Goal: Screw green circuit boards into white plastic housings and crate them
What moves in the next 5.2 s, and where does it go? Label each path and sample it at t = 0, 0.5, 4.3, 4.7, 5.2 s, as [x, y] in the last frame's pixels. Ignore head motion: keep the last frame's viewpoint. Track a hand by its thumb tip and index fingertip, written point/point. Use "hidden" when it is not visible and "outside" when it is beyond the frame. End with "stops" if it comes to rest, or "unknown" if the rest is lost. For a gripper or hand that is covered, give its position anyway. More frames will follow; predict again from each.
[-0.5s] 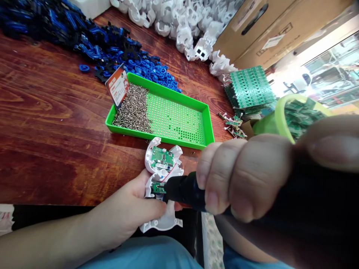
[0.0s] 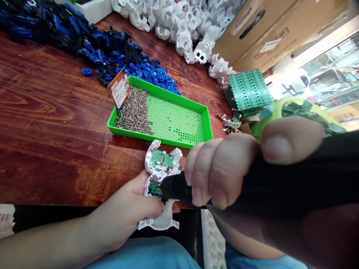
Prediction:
white housing with two circuit boards: [160, 183] [163, 185] outside outside outside
left hand: [177, 206]/[182, 169] [173, 208]/[178, 180] outside outside/[187, 246] outside/[186, 237]

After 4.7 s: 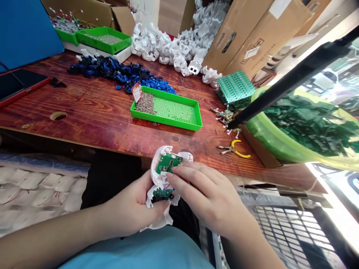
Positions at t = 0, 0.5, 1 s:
white housing with two circuit boards: [164, 185] [162, 180] [164, 176]
left hand: [171, 198]/[176, 169] [169, 191]/[176, 165] [167, 194]/[179, 178]

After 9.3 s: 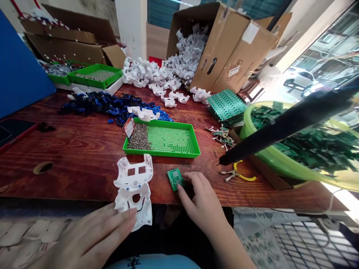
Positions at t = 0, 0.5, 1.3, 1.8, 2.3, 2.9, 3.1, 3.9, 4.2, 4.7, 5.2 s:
white plastic housing: [135, 189] [148, 200] [146, 200] [151, 203] [158, 215] [153, 238] [154, 245] [154, 253] [151, 238] [120, 195] [120, 191]
green circuit board: [175, 179] [180, 179] [183, 177] [187, 172] [167, 191] [159, 211] [158, 217] [158, 229] [155, 213] [124, 173] [124, 170]
left hand: [103, 230]/[128, 218] [125, 236]/[143, 227] [135, 198]/[133, 181] [144, 201]/[142, 192] [154, 214]/[151, 209] [154, 224]/[156, 205] [161, 228]/[164, 210] [160, 234]/[160, 213] [158, 220]/[157, 201] [129, 182]/[130, 171] [125, 183]/[129, 173]
right hand: [184, 188]/[182, 180] [188, 179]/[184, 175] [189, 184]/[186, 175] [195, 184]/[195, 185] [175, 205]/[174, 203] [171, 222]/[170, 219] [171, 227]/[169, 223] [168, 230]/[171, 217] [165, 215]/[167, 204] [165, 121]/[166, 121] [158, 113]/[162, 115]

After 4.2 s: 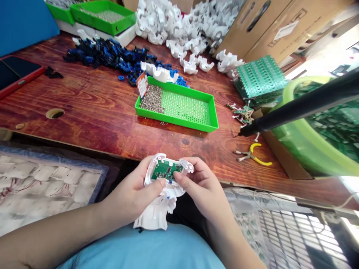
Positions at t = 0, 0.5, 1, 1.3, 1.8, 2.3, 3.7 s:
white plastic housing: [162, 191] [132, 148] [133, 144] [135, 146] [154, 153] [166, 168] [172, 164]
green circuit board: [167, 171] [137, 128] [137, 125] [140, 127] [155, 133] [168, 144] [173, 145]
round blue button: hidden hidden hidden [186, 67] [155, 162] [166, 173] [171, 174]
left hand: [169, 176]/[169, 161] [142, 137]/[143, 128] [138, 137]/[142, 129] [141, 139]/[145, 130] [153, 143]/[159, 133] [166, 150]/[172, 139] [181, 187]/[177, 142]
right hand: [177, 174]/[179, 165] [186, 79]/[187, 80] [176, 74]/[180, 77] [182, 65]/[183, 64] [167, 180]/[154, 169] [175, 180]/[170, 176] [182, 180]/[176, 172]

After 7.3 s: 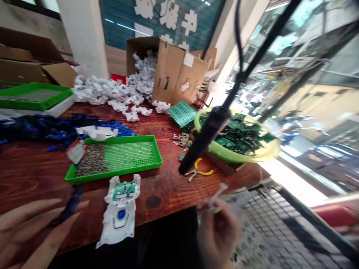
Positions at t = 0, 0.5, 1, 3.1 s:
dark blue and black plastic piece: hidden hidden [102, 218] [128, 256]
narrow circuit board with wire connector: [215, 203] [175, 221] [125, 243] [136, 233]
right hand: [204, 210]/[209, 202] [138, 257]/[128, 231] [133, 249]/[133, 225] [143, 225]/[142, 224]

